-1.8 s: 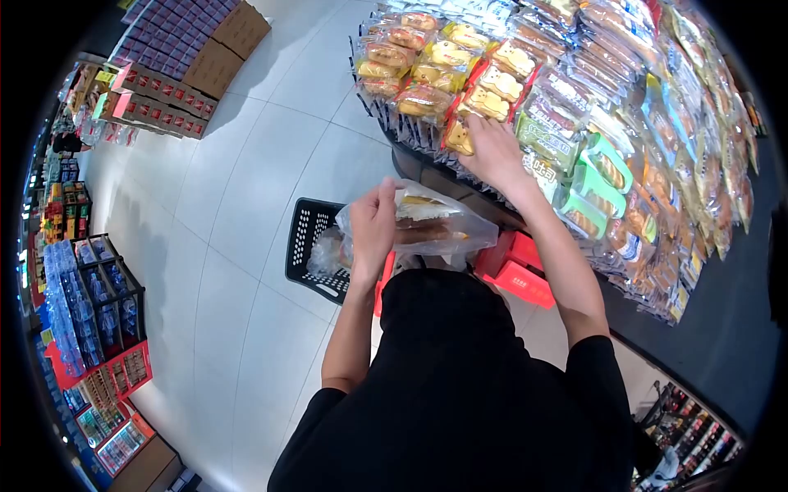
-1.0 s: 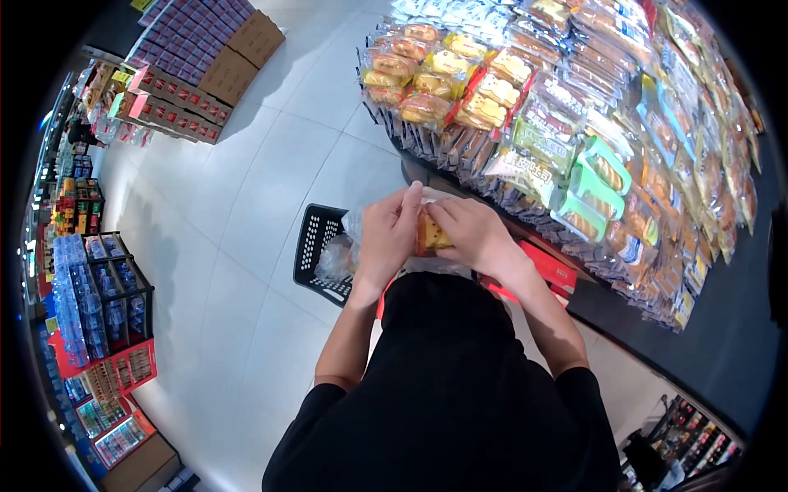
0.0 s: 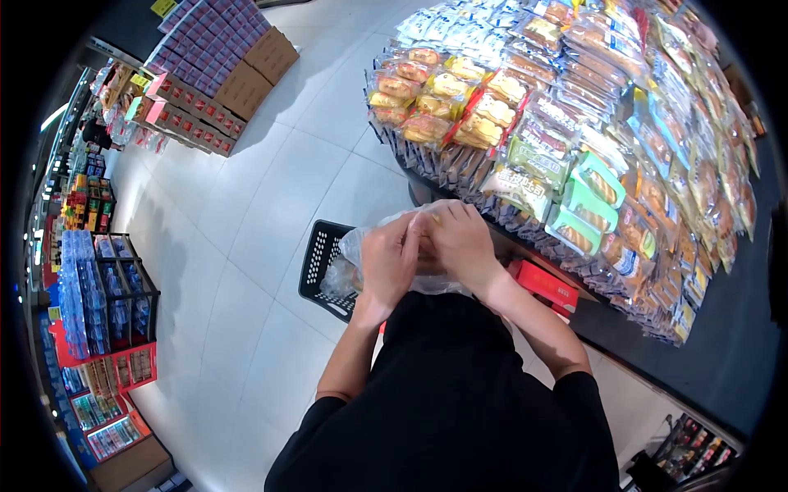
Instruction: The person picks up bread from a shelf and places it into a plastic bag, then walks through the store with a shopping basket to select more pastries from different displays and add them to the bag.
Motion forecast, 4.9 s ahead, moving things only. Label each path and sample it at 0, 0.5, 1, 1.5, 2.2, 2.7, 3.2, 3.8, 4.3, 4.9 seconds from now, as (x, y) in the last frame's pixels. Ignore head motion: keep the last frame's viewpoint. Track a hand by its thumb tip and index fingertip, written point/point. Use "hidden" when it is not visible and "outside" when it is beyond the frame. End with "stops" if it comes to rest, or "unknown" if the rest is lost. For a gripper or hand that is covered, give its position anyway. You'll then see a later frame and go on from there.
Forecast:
clear plastic bag of packaged breads: (421, 255) (434, 258) (434, 257) (451, 269) (493, 290) (511, 293) (526, 297) (541, 291) (554, 284) (542, 283)
yellow bread in red-edged wrapper: (427, 240) (438, 231) (435, 236) (448, 254) (488, 275) (503, 277) (524, 281) (537, 275) (555, 273) (538, 266)
left hand: (421, 219)/(425, 219) (430, 217)/(428, 216) (408, 218)/(408, 220) (394, 243)/(403, 230) (442, 273)/(438, 269) (464, 271)/(462, 260) (479, 255)/(476, 253) (529, 301)/(537, 302) (545, 320)/(553, 312) (501, 327)/(532, 283)
right hand: (424, 240)/(429, 222) (443, 232)/(453, 218) (461, 296)/(465, 268) (484, 306)/(502, 319) (522, 325)/(539, 339) (545, 326)/(549, 317) (563, 332)/(573, 316) (572, 309)/(565, 293) (537, 329)/(547, 290) (534, 311)/(531, 310)

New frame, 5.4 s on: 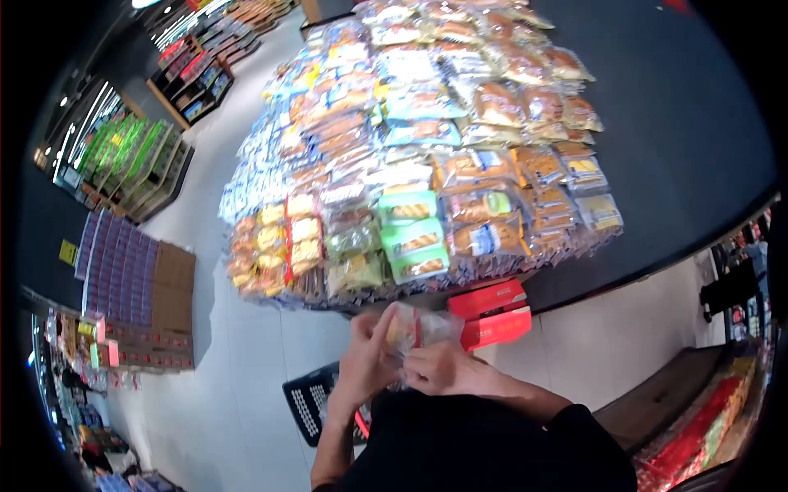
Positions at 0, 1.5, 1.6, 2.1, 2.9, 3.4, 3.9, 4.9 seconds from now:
clear plastic bag of packaged breads: (421, 335) (382, 406) (373, 415) (326, 466) (327, 465) (349, 464) (322, 444) (304, 446)
yellow bread in red-edged wrapper: (403, 330) (381, 405) (371, 414) (327, 458) (367, 464) (373, 460) (352, 455) (319, 445)
black shopping basket with red handle: (323, 403) (323, 403) (323, 403) (323, 411) (315, 421) (331, 410) stops
left hand: (401, 361)/(393, 310) (401, 428)/(397, 419) (390, 439)/(386, 427) (338, 420)/(358, 422) (304, 459)/(303, 440) (343, 433)/(356, 422) (325, 469)/(315, 437) (346, 487)/(351, 478)
right hand: (411, 373)/(418, 371) (407, 421)/(404, 412) (396, 432)/(394, 423) (351, 474)/(349, 469) (343, 433)/(338, 424) (345, 429)/(344, 430) (324, 425)/(320, 425) (302, 425)/(299, 427)

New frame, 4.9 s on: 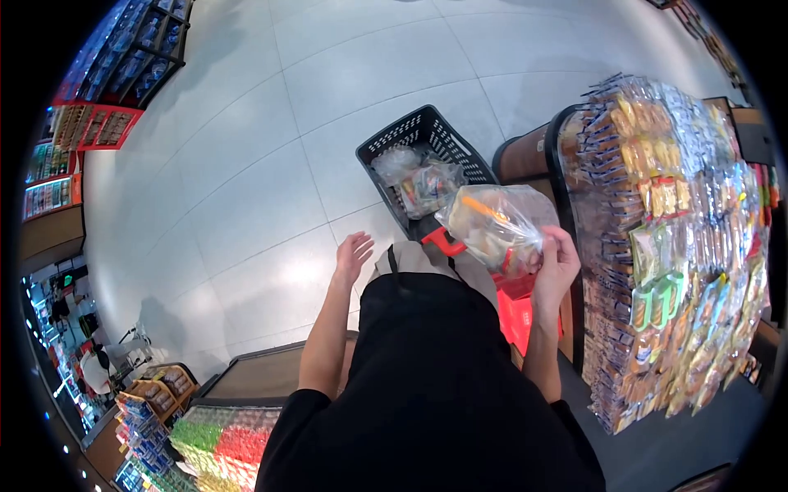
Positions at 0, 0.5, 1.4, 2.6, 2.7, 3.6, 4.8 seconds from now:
clear plastic bag of packaged breads: (499, 228) (464, 201) (424, 187) (411, 172) (415, 173) (463, 217) (455, 292)
black shopping basket with red handle: (425, 172) (425, 172) (425, 172) (425, 172) (425, 172) (441, 187) (459, 262)
thin clear plastic bag: (395, 165) (395, 165) (396, 165) (382, 169) (381, 171) (472, 338) (444, 449)
left hand: (354, 235)/(364, 232) (351, 258)/(353, 256) (404, 177)/(396, 161) (370, 169)/(365, 162) (366, 171)/(362, 164) (461, 246)/(464, 224) (445, 293)/(438, 283)
right hand: (549, 236)/(542, 229) (481, 200)/(476, 197) (430, 217)/(427, 213) (407, 200)/(407, 199) (405, 199)/(406, 197) (467, 350)/(459, 352) (443, 456)/(436, 452)

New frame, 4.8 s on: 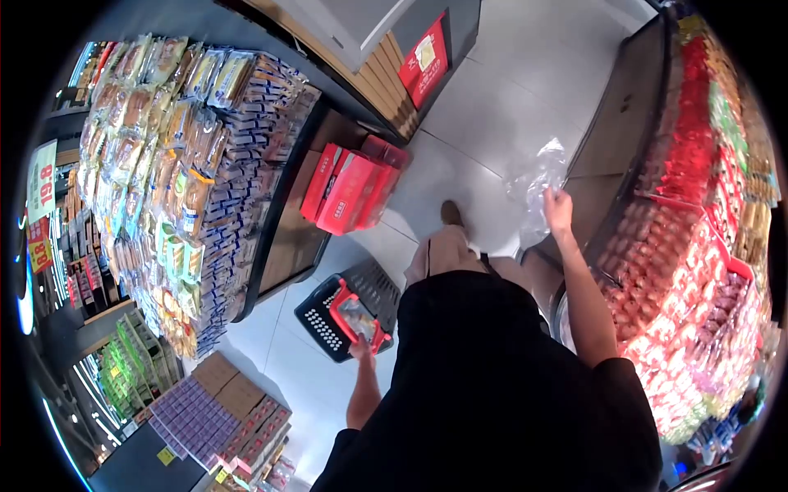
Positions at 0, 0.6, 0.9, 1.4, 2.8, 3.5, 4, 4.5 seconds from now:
clear plastic bag of packaged breads: (358, 317) (400, 293) (417, 267) (449, 222) (511, 98) (530, 51) (528, 33) outside
black shopping basket with red handle: (350, 311) (385, 285) (412, 253) (448, 209) (510, 97) (528, 53) (529, 35) outside
thin clear plastic bag: (537, 187) (587, 169) (610, 133) (627, 86) outside hidden hidden hidden
left hand: (360, 331)/(361, 336) (418, 289)/(420, 297) (453, 246)/(452, 249) (501, 172)/(495, 177) (555, 38)/(552, 46) outside outside outside
right hand: (545, 187)/(548, 197) (594, 167)/(594, 179) (618, 129)/(617, 140) (632, 81)/(632, 92) outside unknown

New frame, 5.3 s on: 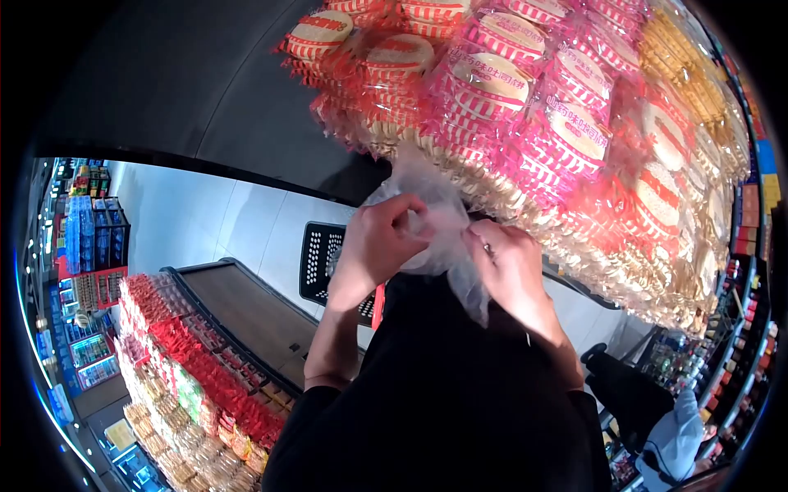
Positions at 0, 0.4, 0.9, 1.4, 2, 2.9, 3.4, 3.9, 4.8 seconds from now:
thin clear plastic bag: (431, 228) (426, 244) (392, 236) (413, 246) (391, 224) (357, 211) (363, 205) (376, 200) (374, 203)
round pastry in red striped wrapper: (320, 32) (320, 32) (320, 32) (320, 32) (320, 32) (306, 41) outside outside outside
left hand: (419, 233)/(416, 214) (390, 225)/(361, 197) (361, 239)/(350, 209) (394, 221)/(378, 209) (351, 199)/(357, 196) (332, 195)/(338, 194) (333, 187)/(336, 180) (344, 183)/(347, 172) (344, 182)/(345, 168)
right hand: (464, 243)/(475, 228) (468, 232)/(471, 225) (446, 240)/(447, 237) (430, 272)/(423, 265) (400, 266)/(389, 252) (311, 59)/(302, 20) outside (433, 9)/outside (429, 9)/outside

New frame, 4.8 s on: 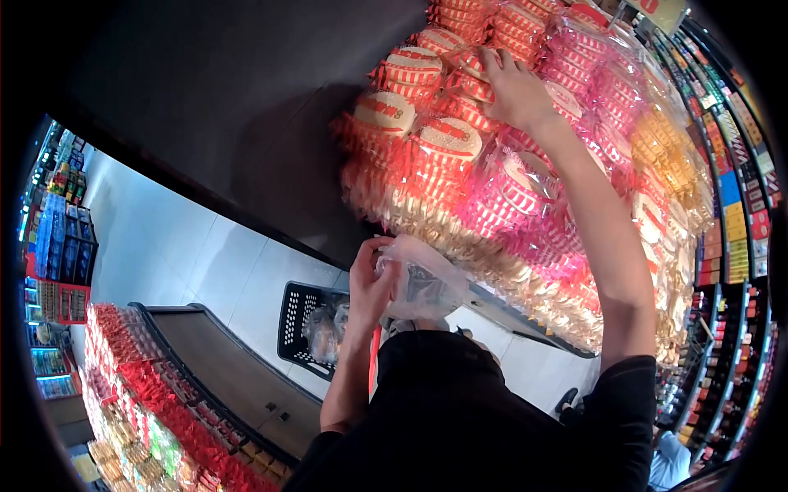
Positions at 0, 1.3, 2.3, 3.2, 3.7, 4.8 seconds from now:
thin clear plastic bag: (422, 280) (411, 279) (428, 276) (438, 277) (453, 293) (486, 319)
round pastry in red striped wrapper: (480, 71) (529, 250) (435, 287) (437, 279) (425, 280) (474, 317)
left hand: (395, 259)/(393, 244) (391, 242)/(393, 232) (496, 319)/(501, 308) (451, 337)/(459, 308) (473, 336)/(469, 334) (447, 305)/(457, 301)
right hand: (483, 100)/(482, 49) (514, 300)/(566, 236) (437, 319)/(433, 288) (447, 285)/(441, 269) (433, 294)/(422, 284) (466, 349)/(467, 341)

